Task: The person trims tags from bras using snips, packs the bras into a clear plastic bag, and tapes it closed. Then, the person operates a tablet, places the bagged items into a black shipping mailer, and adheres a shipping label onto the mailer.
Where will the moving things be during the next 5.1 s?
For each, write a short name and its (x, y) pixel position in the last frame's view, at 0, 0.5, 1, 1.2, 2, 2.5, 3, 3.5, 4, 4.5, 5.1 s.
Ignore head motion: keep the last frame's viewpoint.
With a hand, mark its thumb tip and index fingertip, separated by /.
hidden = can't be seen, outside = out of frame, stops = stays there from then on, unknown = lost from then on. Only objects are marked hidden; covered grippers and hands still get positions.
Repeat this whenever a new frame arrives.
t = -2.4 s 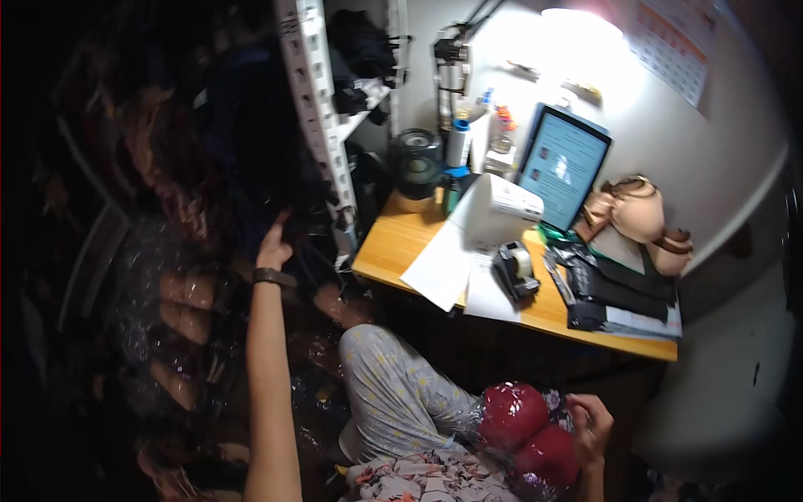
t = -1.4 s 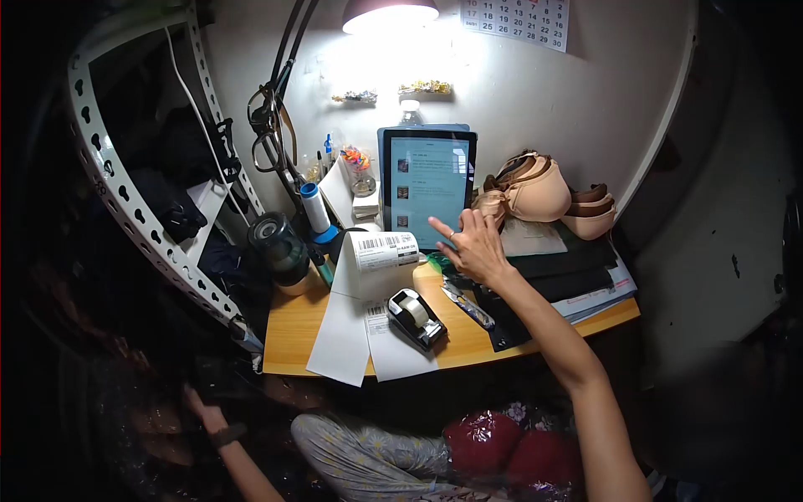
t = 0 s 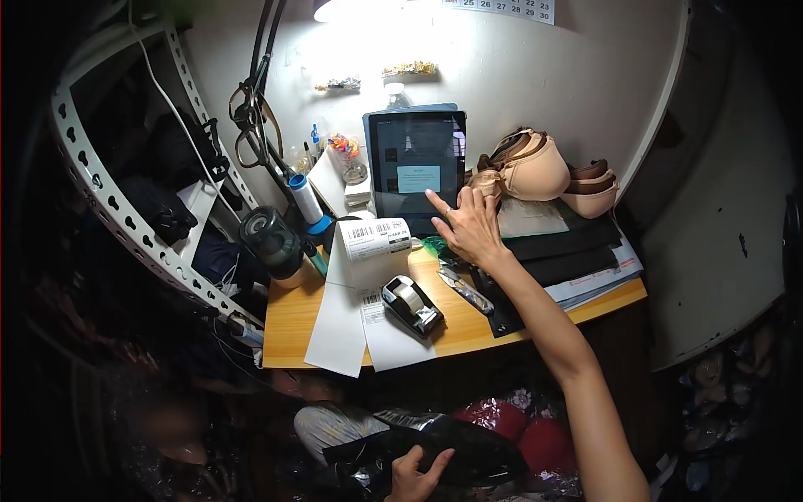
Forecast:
black plastic shipping mailer: (424, 459) (424, 460) (423, 459) (424, 457) (420, 449) (444, 455) (517, 413) (458, 397) (468, 413) (450, 416) (473, 405)
clear bag of red and floral bras: (521, 433) (521, 433) (521, 433) (521, 433) (521, 433) (521, 433) (521, 433) (525, 441) (581, 427) (518, 472) (488, 474)
left hand: (453, 448)/(438, 457) (455, 453)/(436, 464) (449, 454)/(433, 463) (447, 451)/(434, 460) (467, 460)/(476, 450) (513, 457)/(532, 436) (453, 425)/(456, 411) (427, 434)/(423, 413) (443, 436)/(435, 405) (414, 460)/(414, 442) (428, 461)/(427, 431)
right hand: (437, 221)/(431, 193) (439, 226)/(433, 198) (424, 219)/(419, 191) (426, 219)/(420, 191) (452, 360)/(444, 325) (541, 429)/(535, 417) (573, 427)/(578, 412) (537, 392)/(546, 391) (611, 382)/(593, 387) (534, 421)/(526, 432) (546, 420)/(528, 436)

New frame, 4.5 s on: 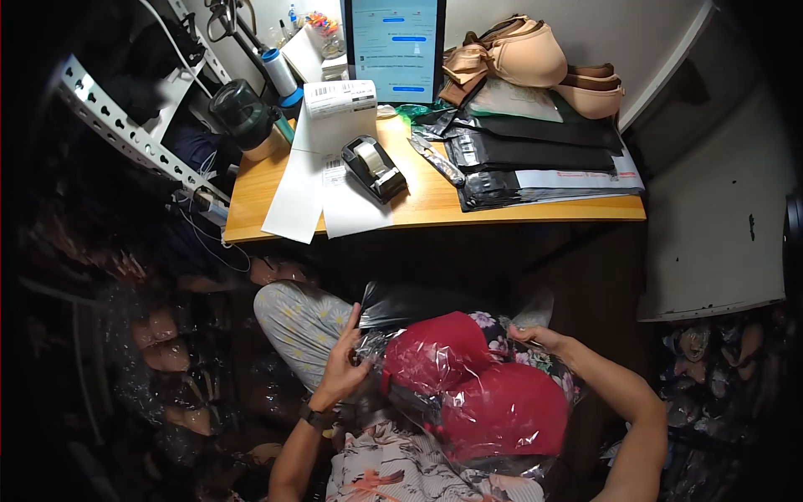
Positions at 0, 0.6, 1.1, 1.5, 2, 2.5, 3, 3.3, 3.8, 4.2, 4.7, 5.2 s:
black plastic shipping mailer: (414, 307) (440, 297) (441, 305) (441, 311) (431, 364) (465, 362) (490, 399) (528, 401) (564, 392) (561, 355) (461, 388) (455, 386)
clear bag of red and floral bras: (479, 387) (436, 389) (425, 393) (422, 408) (400, 353) (480, 337) (585, 419) (653, 392) (585, 446) (581, 338) hidden hidden
left hand: (370, 353)/(371, 332) (385, 357)/(387, 322) (374, 360)/(379, 333) (387, 374)/(392, 352) (350, 347)/(364, 294) (384, 328)/(395, 258) (396, 411)/(411, 294) (418, 409)/(455, 289) (361, 410)/(397, 302) (338, 340)/(384, 222) (381, 458)/(387, 444) (380, 458)/(382, 435)
right hand: (507, 331)/(496, 342) (518, 331)/(497, 346) (501, 340)/(504, 350) (520, 342)/(519, 342) (584, 295)/(570, 290) (574, 289)/(571, 288) (656, 309)/(648, 305) (695, 307)/(687, 312) (708, 338)/(702, 344) (724, 287)/(721, 296) (555, 352)/(558, 318) (500, 444)/(521, 378)

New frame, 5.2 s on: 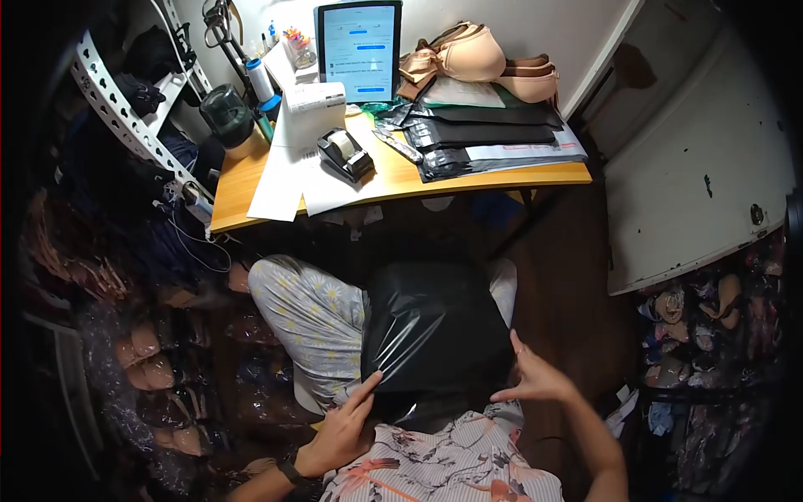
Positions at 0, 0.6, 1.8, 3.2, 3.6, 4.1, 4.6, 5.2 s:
black plastic shipping mailer: (437, 341) (430, 342) (440, 341) (441, 345) (439, 326) (436, 318) (389, 349) (439, 329)
left hand: (374, 425)/(373, 399) (360, 382)/(345, 344) (367, 384)/(379, 391) (359, 368)/(393, 356) (350, 377)/(356, 368) (372, 336)/(363, 354) (345, 277)/(327, 285) (410, 271)/(410, 267)
right hand: (491, 397)/(498, 329) (513, 385)/(508, 367) (375, 408)/(371, 396) (516, 372)/(498, 354) (511, 367)/(519, 378) (499, 347)/(504, 375) (351, 423)/(388, 445) (416, 399)/(389, 380)

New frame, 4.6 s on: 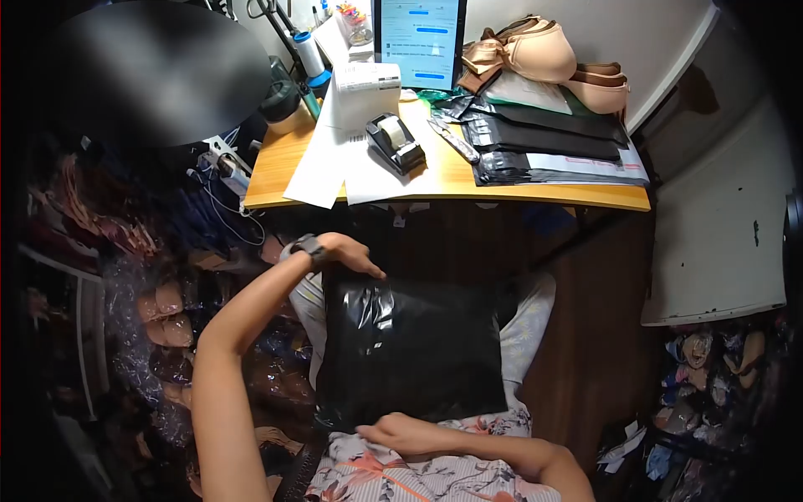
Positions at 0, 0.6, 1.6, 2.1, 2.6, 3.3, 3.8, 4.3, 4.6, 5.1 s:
black plastic shipping mailer: (412, 354) (464, 340) (501, 340) (488, 352) (491, 353) (492, 351) (482, 348) (490, 343) (485, 353) (483, 351)
yellow bin with blue swing lid: (547, 218) hidden (595, 205) (569, 329) (565, 318) (597, 314) stops
left hand: (379, 271)/(359, 275) (448, 272)/(449, 267) (472, 263)/(471, 263) (476, 286)/(472, 284) (481, 285)/(474, 282) (475, 282)/(468, 279) (466, 291)/(467, 283) (485, 267)/(475, 270) (489, 267)/(483, 270) (512, 259)/(509, 234)
right hand: (358, 424)/(390, 449) (429, 407)/(406, 384) (593, 232)/(604, 235) (563, 348)/(565, 356) (556, 345)/(567, 357) (563, 311)/(563, 314) (543, 297)/(542, 299) (566, 315)/(566, 307) (509, 291)/(500, 281) (462, 407)/(454, 382)

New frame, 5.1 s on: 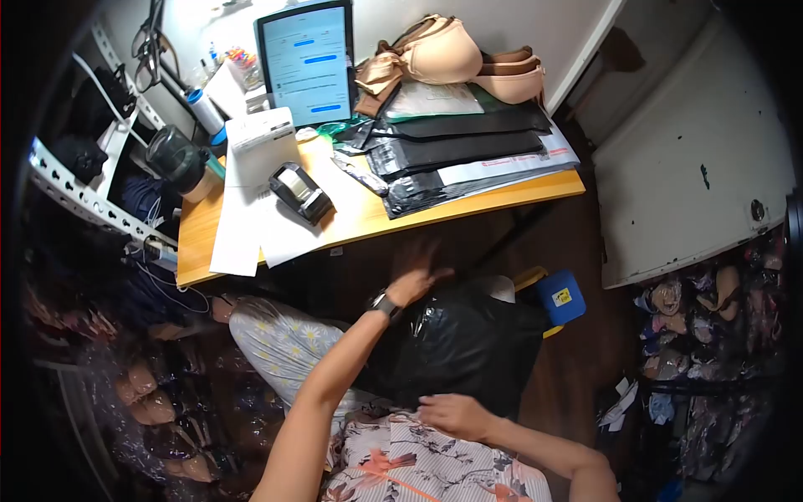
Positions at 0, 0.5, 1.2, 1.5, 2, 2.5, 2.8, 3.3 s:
long strip of label paper: (255, 182) (255, 182) (248, 218) (243, 219) (263, 221) (257, 229) stops
white barcode shipping label: hidden hidden (309, 271) (290, 264) (332, 418) (399, 340) (406, 333) (436, 345)
left hand: (449, 274)/(442, 250) (326, 301)/(316, 282) (286, 273)/(289, 246) (278, 271)/(280, 244) (304, 284)/(280, 241) (409, 357)/(404, 309) (409, 334)/(406, 305) (393, 345)/(391, 342)
right hand: (436, 427)/(422, 406) (403, 281)/(401, 251) (299, 208)/(297, 157) (300, 258)/(283, 239) (362, 446)/(357, 438) (423, 384)/(432, 296) (460, 358)/(437, 325) (474, 343)/(485, 321)

